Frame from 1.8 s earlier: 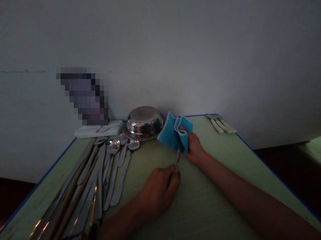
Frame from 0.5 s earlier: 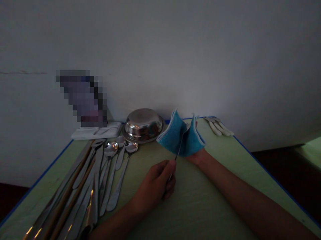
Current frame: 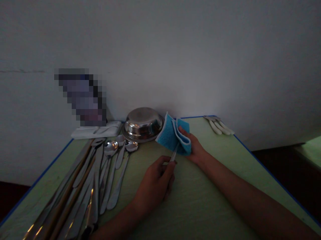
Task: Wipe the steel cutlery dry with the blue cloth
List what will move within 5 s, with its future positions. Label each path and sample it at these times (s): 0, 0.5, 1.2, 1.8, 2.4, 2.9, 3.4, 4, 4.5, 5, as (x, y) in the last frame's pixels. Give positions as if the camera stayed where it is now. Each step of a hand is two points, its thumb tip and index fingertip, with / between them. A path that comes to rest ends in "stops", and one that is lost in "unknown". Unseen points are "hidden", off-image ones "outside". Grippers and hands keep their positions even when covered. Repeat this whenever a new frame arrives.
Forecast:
blue cloth: (174, 135) (169, 138) (170, 138) (168, 138) (180, 134) (173, 136) (180, 136) (178, 137) (183, 136) (178, 139)
steel spoon: (175, 153) (170, 156) (171, 159) (171, 159) (179, 161) (174, 158) (179, 160) (178, 161) (179, 156) (179, 161)
left hand: (176, 162)/(177, 164) (175, 160)/(177, 164) (175, 165)/(179, 172) (177, 163)/(174, 180) (179, 178)/(173, 194) (176, 165)/(176, 185) (178, 177)/(178, 190) (181, 177)/(179, 194) (176, 168)/(174, 191) (181, 175)/(177, 196)
right hand: (178, 128)/(174, 130) (177, 131)/(171, 134) (175, 133)/(172, 133) (172, 135)/(169, 135) (185, 127)/(182, 127) (175, 132)/(174, 130) (187, 125)/(182, 128) (184, 125)/(178, 130) (190, 122)/(182, 128) (182, 126)/(177, 131)

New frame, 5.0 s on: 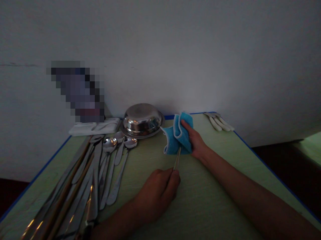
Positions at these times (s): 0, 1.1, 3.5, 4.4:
blue cloth: (178, 135) (177, 135) (182, 136) (168, 146)
steel spoon: (178, 157) (175, 156) (175, 151) (169, 162)
left hand: (180, 171)/(176, 192) (176, 166)/(174, 189) (177, 164)/(175, 186) (175, 168)/(175, 188)
right hand: (182, 122)/(177, 127) (179, 125)/(175, 128) (184, 122)/(172, 128) (172, 134)/(170, 140)

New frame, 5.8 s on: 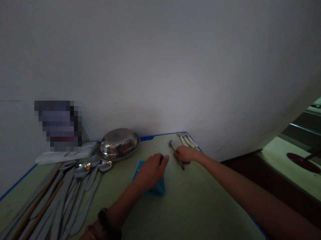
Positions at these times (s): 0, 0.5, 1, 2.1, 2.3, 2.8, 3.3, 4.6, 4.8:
blue cloth: (152, 181) (123, 191) stops
steel spoon: (177, 155) (175, 144) hidden hidden hidden (180, 146) stops
left hand: (168, 156)/(165, 163) (160, 154)/(159, 150) (160, 154)/(159, 152) (160, 154)/(159, 152) (159, 152)/(159, 152) (104, 175)/(99, 182) (67, 194)/(66, 190) (59, 181)/(59, 176) (59, 182)/(60, 177)
right hand: (173, 154)/(181, 162) (174, 148)/(175, 144) unknown

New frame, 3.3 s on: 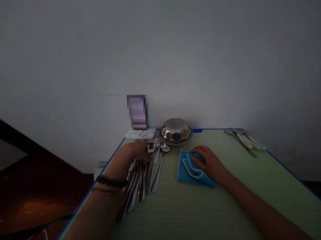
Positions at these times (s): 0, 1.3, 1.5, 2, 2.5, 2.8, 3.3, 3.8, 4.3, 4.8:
blue cloth: (193, 169) (193, 169) (193, 169) (193, 169) (193, 169) (193, 169) (193, 169) (221, 165) (223, 160) (222, 150)
steel spoon: (148, 167) (148, 167) (148, 167) (148, 166) (148, 171) (149, 161) (188, 177) (198, 185) (187, 179) (190, 166)
left hand: (150, 159)/(147, 156) (141, 149)/(140, 146) (142, 149)/(141, 147) (154, 149)/(151, 144) (154, 148)/(153, 149) (153, 137)/(152, 139) (184, 141)/(183, 143) (196, 154)/(195, 152) (195, 178)/(191, 179) (195, 163)/(196, 174)

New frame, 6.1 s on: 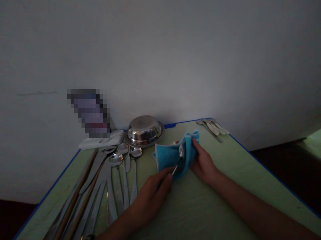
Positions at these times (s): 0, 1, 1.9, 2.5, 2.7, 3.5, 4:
blue cloth: (176, 155) (175, 150) (181, 149) (185, 147) (182, 150) stops
steel spoon: (175, 170) (172, 166) (170, 165) (179, 171) (175, 171) (175, 171) (172, 173)
left hand: (173, 177)/(179, 172) (172, 171)/(169, 173) (169, 171)/(168, 171) (178, 182)/(177, 190) (173, 178)/(174, 188) (174, 178)/(175, 188) (175, 180)/(178, 182)
right hand: (191, 139)/(184, 141) (187, 148)/(182, 146) (189, 151)/(185, 149) (190, 142)/(185, 140) (184, 147)/(183, 143) (185, 150)/(180, 147) (186, 146)/(183, 143)

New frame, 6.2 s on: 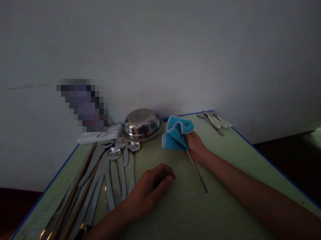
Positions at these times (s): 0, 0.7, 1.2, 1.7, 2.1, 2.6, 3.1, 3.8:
steel spoon: (194, 164) (176, 157) (163, 152) (164, 151) (166, 154) stops
left hand: (172, 179)/(174, 182) (178, 191)/(180, 167) (155, 164)/(160, 164) (158, 164)/(164, 165) (163, 168)/(170, 171) (164, 168)/(171, 173) stops

